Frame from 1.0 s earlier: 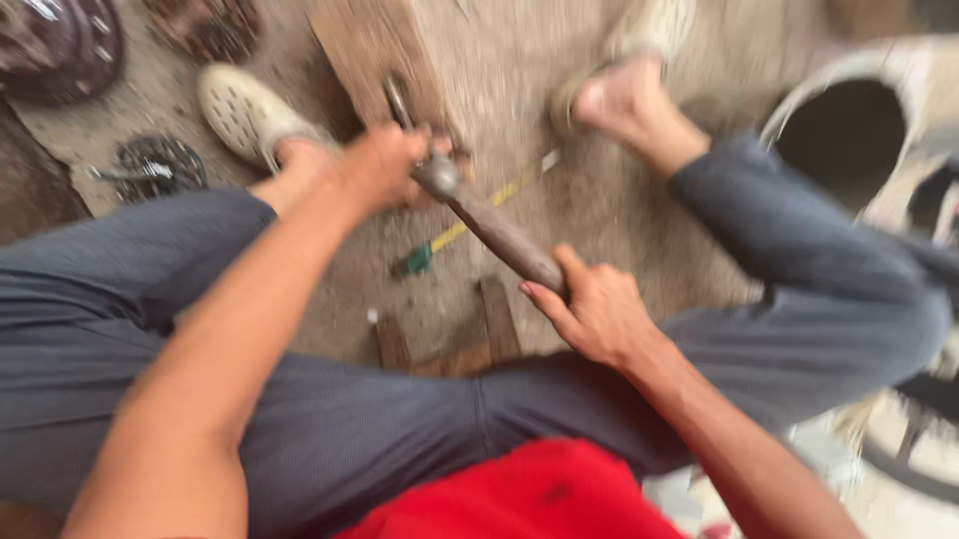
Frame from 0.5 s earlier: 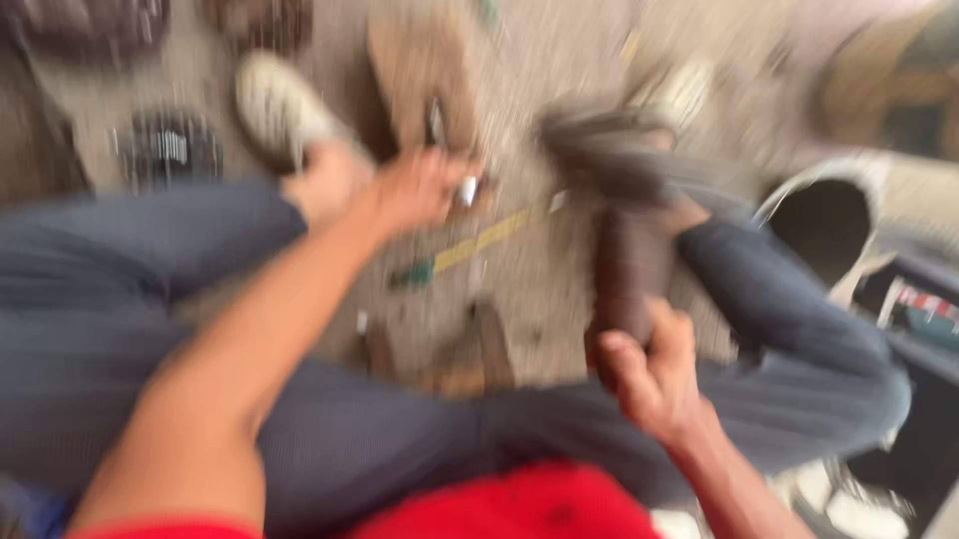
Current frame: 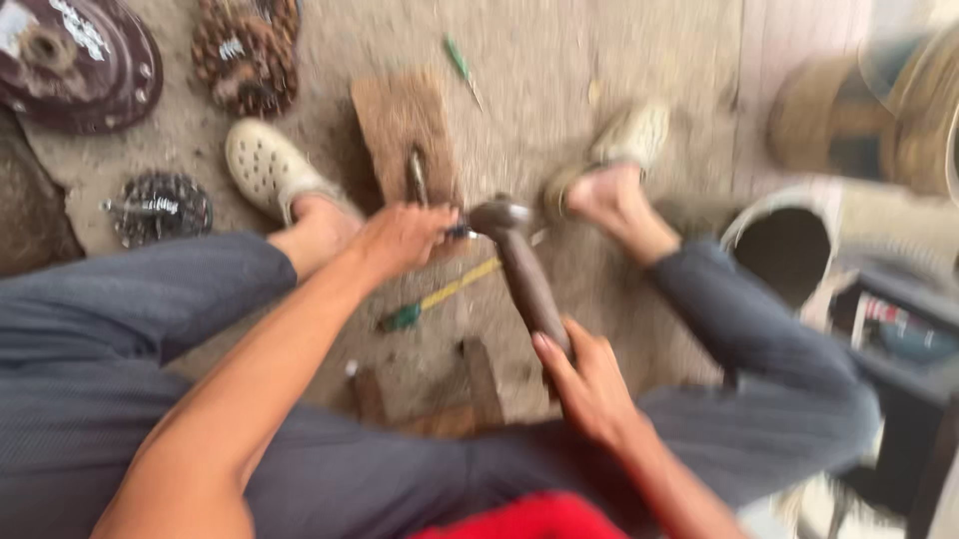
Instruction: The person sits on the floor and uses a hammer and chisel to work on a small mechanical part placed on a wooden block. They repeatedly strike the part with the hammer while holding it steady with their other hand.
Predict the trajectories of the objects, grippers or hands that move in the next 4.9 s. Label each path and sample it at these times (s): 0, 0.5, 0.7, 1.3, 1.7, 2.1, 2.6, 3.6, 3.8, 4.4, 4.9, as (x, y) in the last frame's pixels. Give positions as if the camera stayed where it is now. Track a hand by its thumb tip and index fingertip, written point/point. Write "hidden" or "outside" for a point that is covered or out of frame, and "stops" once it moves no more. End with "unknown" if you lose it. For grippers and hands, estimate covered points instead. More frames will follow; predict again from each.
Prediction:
ball-peen hammer with wooden handle: (526, 281) (552, 271) (563, 203) (510, 223) stops
blue-handled chisel: (458, 232) (468, 217) (464, 211) (464, 211) (477, 221) (469, 213) (454, 214) (450, 239) (441, 245) (420, 239) (445, 209)
motor stator with copper windings and shaft: (432, 217) (439, 202) (440, 198) (427, 210) (428, 214) (430, 212) (432, 213) (434, 201) (441, 199) (433, 184) (422, 175)
left hand: (441, 220)/(458, 196) (428, 225)/(458, 211) (420, 194)/(437, 182) (396, 158)/(411, 170) (396, 158)/(408, 177) (395, 154)/(406, 175) (397, 154)/(407, 176) (417, 189)/(429, 190) (421, 186)/(433, 187) (406, 172)/(418, 174) (397, 153)/(403, 156)
right hand: (554, 339)/(561, 341) (560, 342)/(561, 349) (567, 252)/(569, 271) (491, 229)/(491, 202) (486, 231)/(487, 212) (477, 222)/(476, 204) (465, 221)/(464, 211) (469, 250)/(473, 259) (447, 257)/(456, 265) (428, 257)/(433, 260) (462, 233)/(470, 238)

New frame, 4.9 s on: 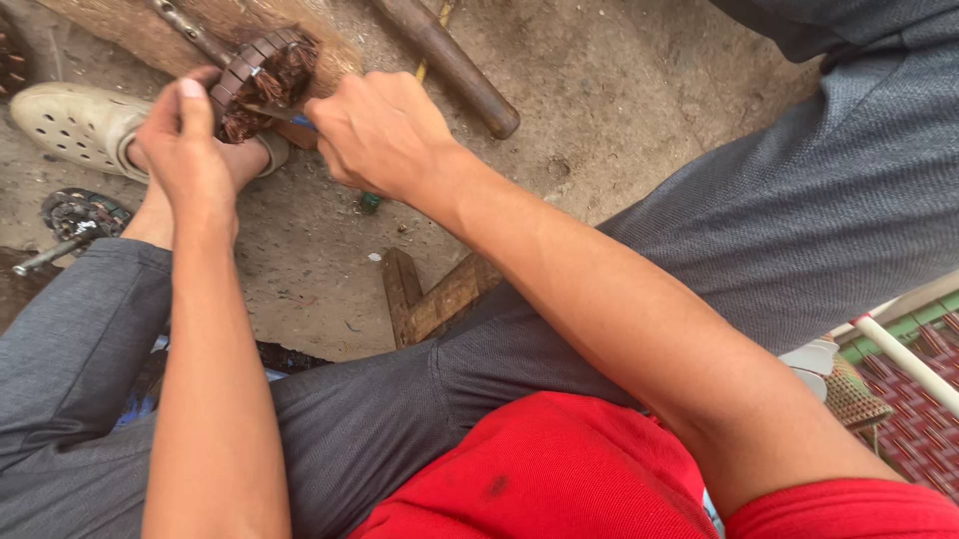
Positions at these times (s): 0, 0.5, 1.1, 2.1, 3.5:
blue-handled chisel: (297, 118) (322, 132) (348, 147) (329, 139) (320, 118)
motor stator with copper windings and shaft: (259, 81) (278, 77) (294, 85) (296, 93) (270, 89)
left hand: (196, 86)/(219, 75) (228, 95)/(235, 73) (255, 101)/(258, 81) (274, 97)/(278, 80) (304, 120)/(267, 75)
right hand: (334, 137)/(349, 135) (305, 134)/(325, 139) (340, 157)/(352, 168) (332, 160)/(310, 125) (292, 99)/(258, 23)

